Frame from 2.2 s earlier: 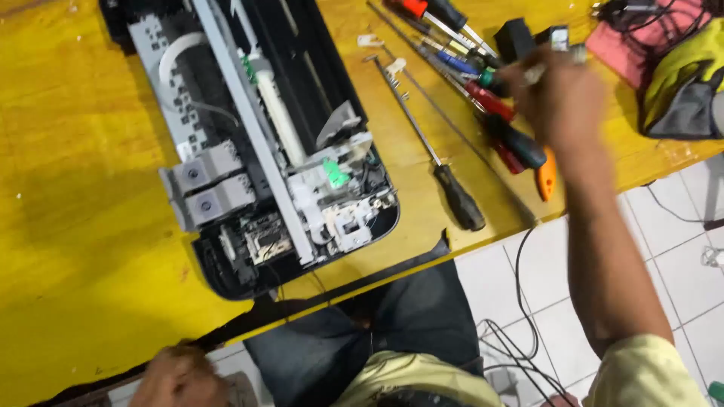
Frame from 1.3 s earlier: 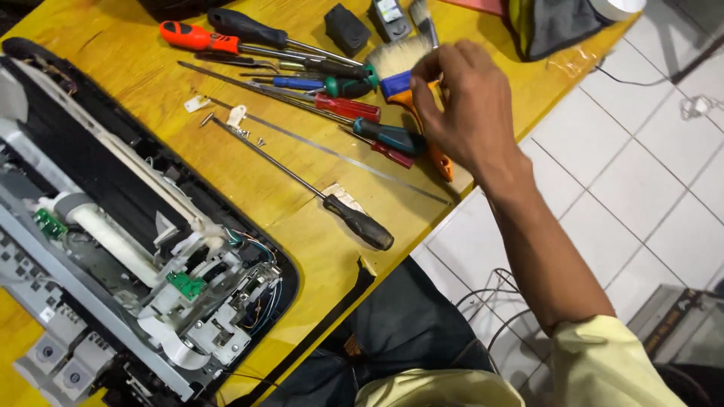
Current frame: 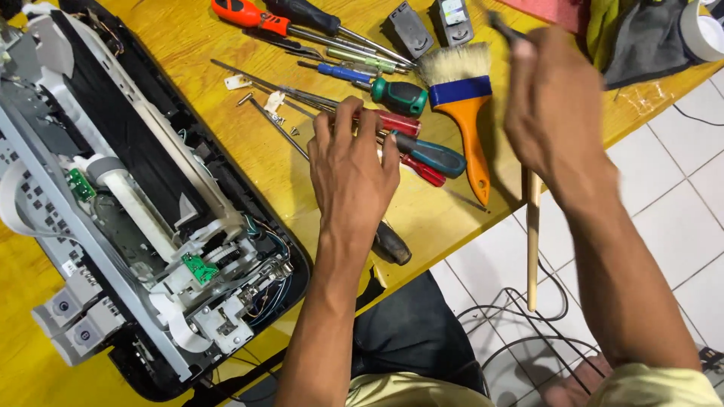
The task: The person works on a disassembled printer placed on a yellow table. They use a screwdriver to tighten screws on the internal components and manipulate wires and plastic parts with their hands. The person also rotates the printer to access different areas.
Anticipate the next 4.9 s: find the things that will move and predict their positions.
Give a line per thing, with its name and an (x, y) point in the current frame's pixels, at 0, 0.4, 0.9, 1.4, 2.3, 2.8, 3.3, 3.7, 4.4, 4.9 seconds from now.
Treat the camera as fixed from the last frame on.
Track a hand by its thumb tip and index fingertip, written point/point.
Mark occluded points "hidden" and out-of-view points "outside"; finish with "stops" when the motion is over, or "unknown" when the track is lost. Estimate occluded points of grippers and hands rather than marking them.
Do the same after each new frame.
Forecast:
disassembled printer: (130, 209) (130, 209) (130, 209) (130, 209) (130, 209) (130, 209) (130, 209) (130, 209) (148, 227) (120, 219)
long black-handled screwdriver: (368, 217) (368, 217) (368, 217) (368, 217) (368, 217) (368, 217) (359, 188) (378, 215) (293, 239) (270, 238)
small thin dark screwdriver: (507, 32) (531, 51) (395, 35) (390, 65) (381, 114) stops
stubby green screwdriver: (397, 95) (397, 95) (388, 82) (378, 78) (385, 91) stops
left hand: (390, 138)/(378, 123) (395, 113)/(375, 91) (374, 116)/(379, 68) (348, 109)/(366, 49) outside/(286, 394) unknown
right hand: (513, 45)/(526, 58) (528, 88)/(549, 79) (404, 55)/(427, 53) (390, 72)/(397, 70) (388, 126)/(396, 113) (389, 168)/(394, 159) (373, 227)/(375, 200) (396, 239)/(387, 227) (272, 294)/(287, 291) (248, 290)/(260, 284)

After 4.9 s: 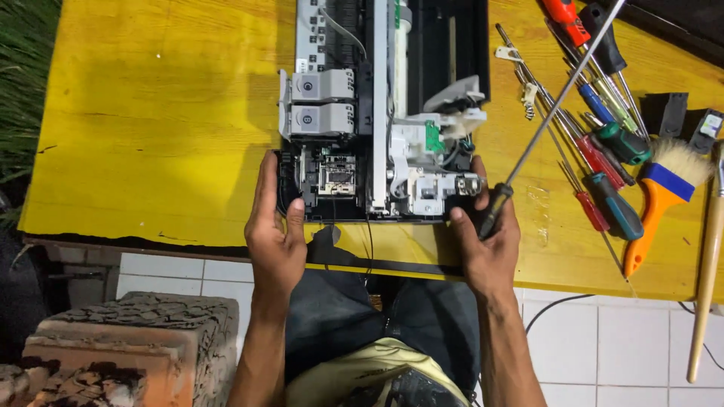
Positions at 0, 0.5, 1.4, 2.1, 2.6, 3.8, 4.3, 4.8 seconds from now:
disassembled printer: (382, 85) (363, 64) (350, 41) (345, 63) (346, 71) stops
long black-handled screwdriver: (505, 187) (484, 162) (478, 139) (479, 173) (500, 187) (488, 154) stops
left hand: (297, 199)/(268, 155) (282, 191)/(248, 144) (284, 187)/(245, 140) (281, 207)/(241, 160) (346, 188)/(341, 154) (424, 196)/(424, 187) (423, 172)/(423, 153) (416, 166)/(430, 159)
right hand: (454, 209)/(474, 212) (441, 191)/(456, 191) (437, 172)/(451, 168) (437, 201)/(455, 202) (459, 203)/(468, 195) (465, 193)/(475, 192) (441, 178)/(451, 172) (455, 184)/(451, 182)

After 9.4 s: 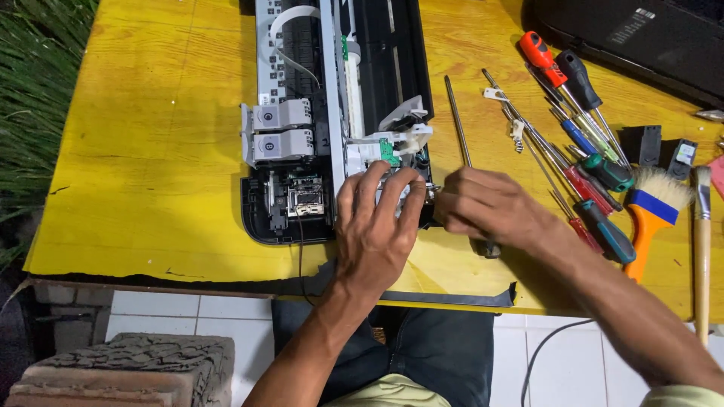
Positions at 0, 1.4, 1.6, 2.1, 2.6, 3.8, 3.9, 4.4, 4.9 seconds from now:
right hand: (441, 210)/(445, 212) (431, 197)/(434, 201) (431, 198)/(434, 203) (433, 211)/(448, 199) (435, 199)/(440, 201) (440, 211)/(458, 206) (425, 208)/(452, 197) (447, 195)/(451, 193) (449, 205)/(464, 198)

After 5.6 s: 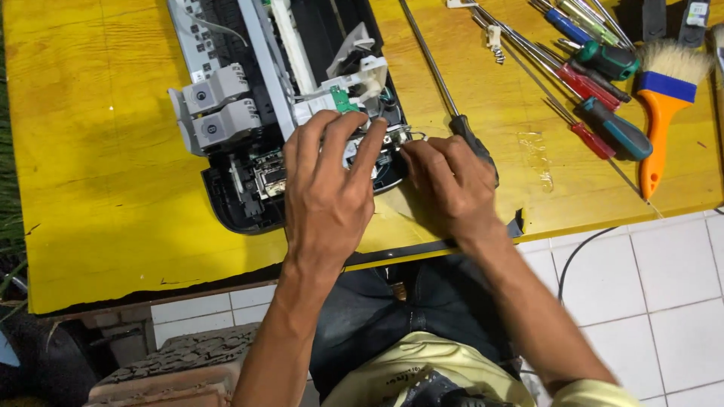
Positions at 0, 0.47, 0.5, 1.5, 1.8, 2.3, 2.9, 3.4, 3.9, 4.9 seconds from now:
left hand: (348, 148)/(378, 120) (342, 153)/(375, 122) (343, 151)/(374, 121) (368, 128)/(381, 117) (358, 126)/(380, 118) (366, 120)/(379, 116) (368, 127)/(379, 119) (378, 131)/(379, 122) (377, 143)/(383, 129) (377, 145)/(381, 132)
right hand: (405, 151)/(411, 143) (409, 155)/(415, 152) (408, 159)/(411, 156) (406, 150)/(409, 149) (405, 150)/(408, 150) (407, 152)/(409, 154) (407, 148)/(402, 162) (412, 146)/(411, 145) (400, 145)/(402, 152) (410, 143)/(407, 147)

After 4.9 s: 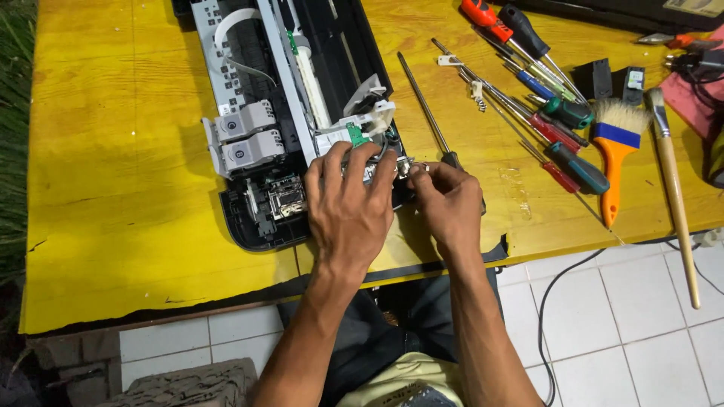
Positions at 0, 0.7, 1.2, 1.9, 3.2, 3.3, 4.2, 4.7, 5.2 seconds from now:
left hand: (389, 169)/(393, 158) (388, 168)/(392, 156) (390, 164)/(392, 154) (376, 166)/(389, 157) (396, 165)/(399, 153) (396, 164)/(399, 153) (396, 176)/(403, 152) (317, 240)/(292, 222) (292, 234)/(210, 224)
right hand: (414, 169)/(410, 173) (424, 184)/(425, 180) (419, 173)/(414, 172) (424, 182)/(420, 177) (433, 154)/(435, 138) (431, 166)/(433, 143) (418, 160)/(423, 147) (419, 183)/(430, 152) (460, 107)/(456, 84)

